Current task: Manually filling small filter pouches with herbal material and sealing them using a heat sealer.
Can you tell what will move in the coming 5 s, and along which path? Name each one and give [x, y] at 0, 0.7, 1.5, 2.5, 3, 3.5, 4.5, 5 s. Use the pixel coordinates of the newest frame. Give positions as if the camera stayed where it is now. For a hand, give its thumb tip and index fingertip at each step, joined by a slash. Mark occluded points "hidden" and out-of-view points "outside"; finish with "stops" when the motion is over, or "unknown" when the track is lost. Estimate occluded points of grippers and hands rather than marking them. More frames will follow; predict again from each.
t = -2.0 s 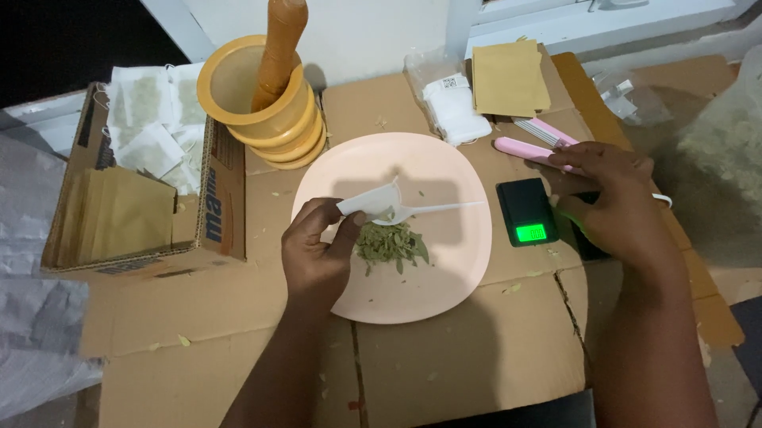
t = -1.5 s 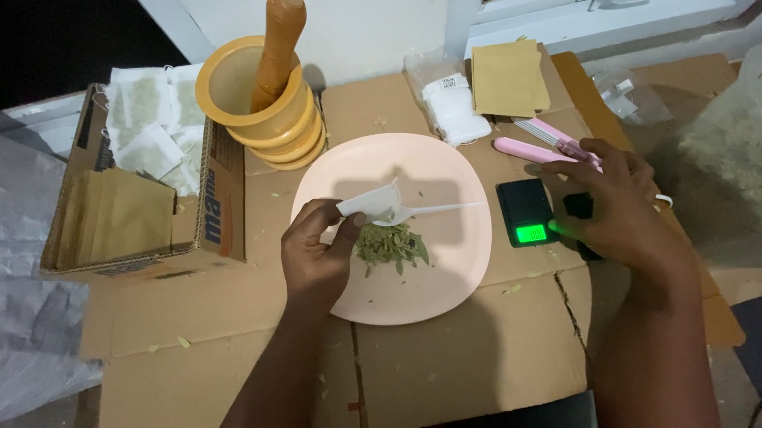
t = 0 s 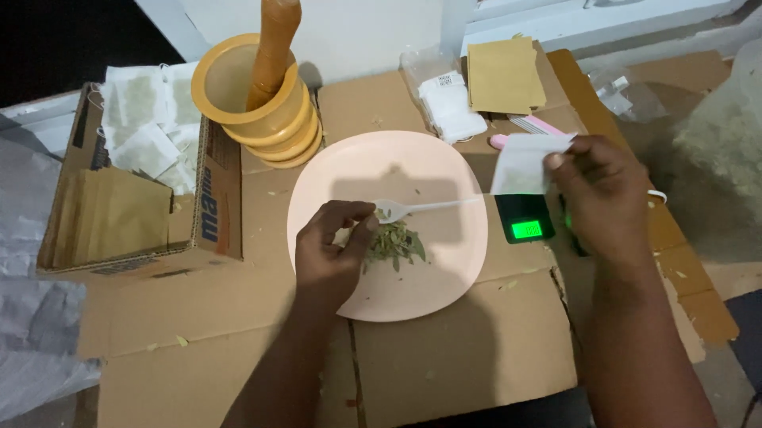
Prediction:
white filter pouch with herbs: [526, 164] [528, 183] [522, 191] [521, 191] [521, 191] [521, 191] [516, 192] [521, 173]
right hand: [554, 159]/[564, 153] [546, 175]/[547, 180] [551, 171]/[548, 166] [572, 156]/[565, 154] [571, 158]/[566, 153] [571, 157]/[566, 153] [537, 166]/[534, 152] [548, 155]/[552, 132]

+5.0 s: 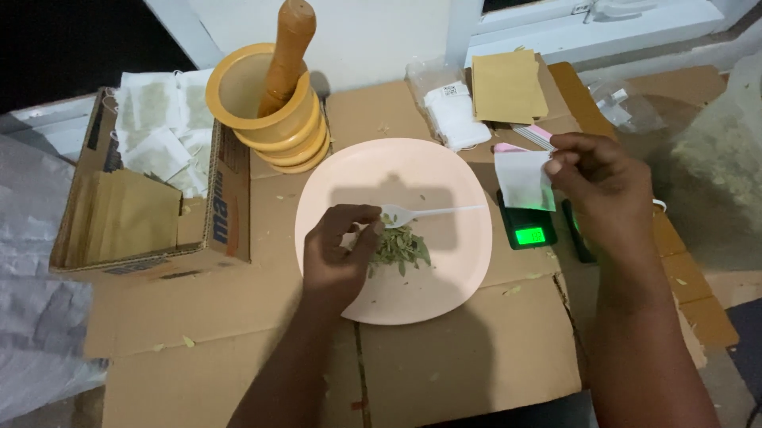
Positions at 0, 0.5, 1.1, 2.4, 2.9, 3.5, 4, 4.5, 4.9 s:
white filter pouch with herbs: [525, 180] [373, 210] [372, 217] [345, 210] [360, 223] [374, 212] [377, 204] stops
white plastic spoon: [424, 213] hidden hidden [419, 185] [415, 194] [413, 202] [421, 191] [426, 190] [415, 204]
left hand: [373, 228]/[376, 210] [375, 220]/[349, 182] [354, 215]/[353, 209] [321, 209]/[328, 205] [343, 216]/[349, 213] [351, 225]/[336, 180] [354, 223]/[345, 187] [353, 219]/[345, 185] [357, 224]/[353, 192]
right hand: [551, 163]/[554, 141] [400, 202]/[394, 174] [397, 208]/[395, 186] [439, 194]/[431, 187] [431, 189]/[422, 189] [432, 201]/[420, 201] [441, 188]/[434, 192] [445, 190]/[440, 195] [432, 207]/[424, 202]

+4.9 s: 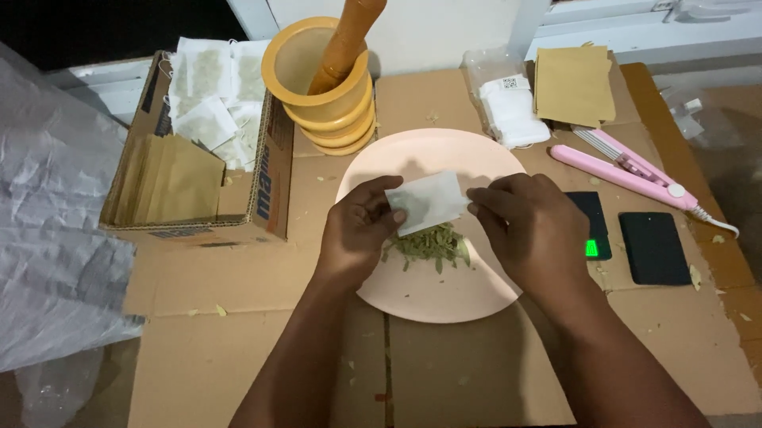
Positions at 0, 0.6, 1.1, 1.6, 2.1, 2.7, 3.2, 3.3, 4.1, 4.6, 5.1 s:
white filter pouch with herbs: [426, 201] [427, 200] [423, 202] [425, 199] [424, 195] [424, 196] [425, 199] [423, 195] [412, 203] [408, 203] [380, 194]
left hand: [401, 214]/[400, 180] [401, 212]/[401, 185] [397, 209]/[397, 183] [397, 211]/[397, 182] [398, 206]/[396, 178] [393, 205]/[393, 178] [395, 203]/[399, 179] [391, 203]/[395, 178] [424, 235]/[400, 163] [396, 227]/[389, 173] [391, 211]/[369, 158]
right hand: [484, 205]/[476, 199] [474, 206]/[468, 190] [471, 207]/[464, 194] [472, 204]/[467, 191] [471, 203]/[467, 189] [472, 199]/[466, 188] [469, 204]/[463, 190] [469, 200]/[464, 189] [473, 203]/[467, 194] [475, 204]/[470, 194] [490, 202]/[486, 195]

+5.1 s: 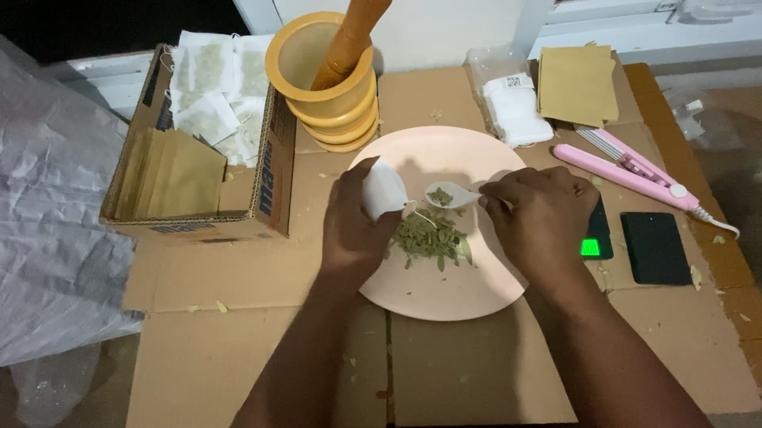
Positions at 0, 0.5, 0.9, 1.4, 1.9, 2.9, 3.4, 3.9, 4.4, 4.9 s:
white filter pouch with herbs: [383, 190] [402, 196] [447, 192] [454, 198] [603, 183] [579, 200] stops
left hand: [394, 208]/[373, 154] [432, 209]/[382, 164] [436, 218]/[424, 171] [418, 210]/[434, 189] [401, 200]/[400, 177] [407, 202]/[406, 180] stops
right hand: [493, 200]/[490, 193] [431, 230]/[435, 197] [476, 192]/[477, 184] [478, 191]/[481, 185] [635, 169]/[630, 169] [626, 172]/[623, 171] [627, 170]/[625, 170] [628, 171]/[628, 170] [623, 172]/[626, 168] [599, 181]/[603, 177]

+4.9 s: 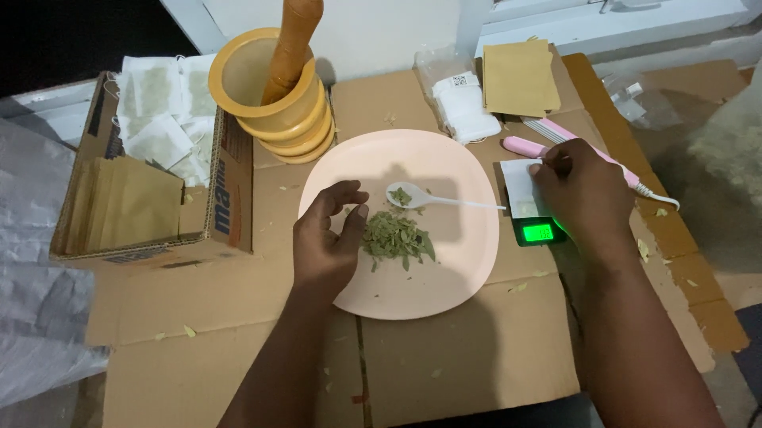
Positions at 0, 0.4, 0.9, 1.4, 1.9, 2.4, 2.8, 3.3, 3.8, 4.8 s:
white filter pouch with herbs: [524, 188] [528, 182] [425, 224] [375, 198] [376, 199] [379, 201] [380, 200] [379, 199] [379, 200] [429, 224]
left hand: [360, 210]/[357, 187] [362, 209]/[362, 188] [413, 237]/[405, 214] [359, 208]/[360, 198] [361, 208]/[362, 201] [363, 212]/[364, 202] [366, 210]/[366, 200] [366, 211]/[366, 199] [364, 211]/[364, 200] [413, 230]/[410, 220]
right hand: [544, 168]/[548, 164] [555, 159]/[563, 146] [453, 207]/[459, 190] [588, 193]/[552, 198] [571, 229]/[540, 198] [581, 192]/[574, 178] [579, 206]/[571, 177] [574, 216]/[564, 186] [569, 216]/[557, 191] [469, 234]/[474, 206]

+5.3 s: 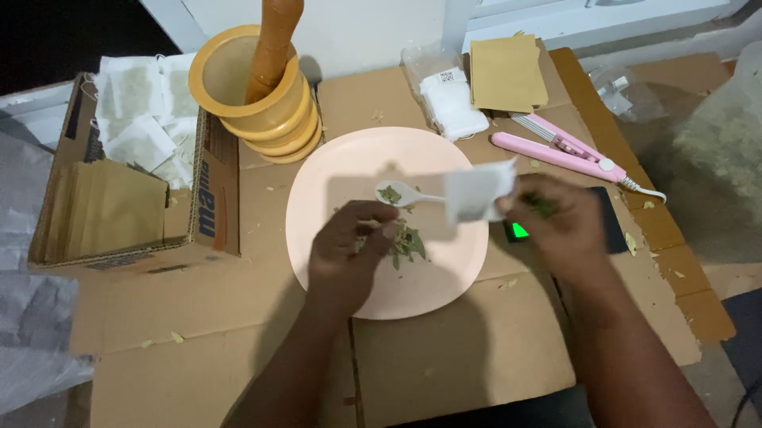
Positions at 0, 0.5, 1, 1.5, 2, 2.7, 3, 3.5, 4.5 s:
white filter pouch with herbs: [477, 193] [532, 175] [523, 183] [519, 187] [519, 187] [519, 187] [519, 187] [519, 187] [485, 166]
left hand: [394, 225]/[393, 215] [371, 216]/[371, 207] [371, 216]/[369, 208] [368, 215]/[368, 206] [364, 215]/[365, 205] [367, 215]/[367, 207] [367, 215]/[367, 207] [364, 215]/[365, 204] [376, 220]/[372, 198]
right hand: [498, 205]/[499, 202] [548, 181]/[554, 183] [546, 188]/[549, 183] [562, 174]/[562, 177] [565, 174]/[565, 172] [568, 177]/[565, 179] [567, 178]/[566, 177] [561, 174]/[559, 170] [503, 158]/[511, 126]

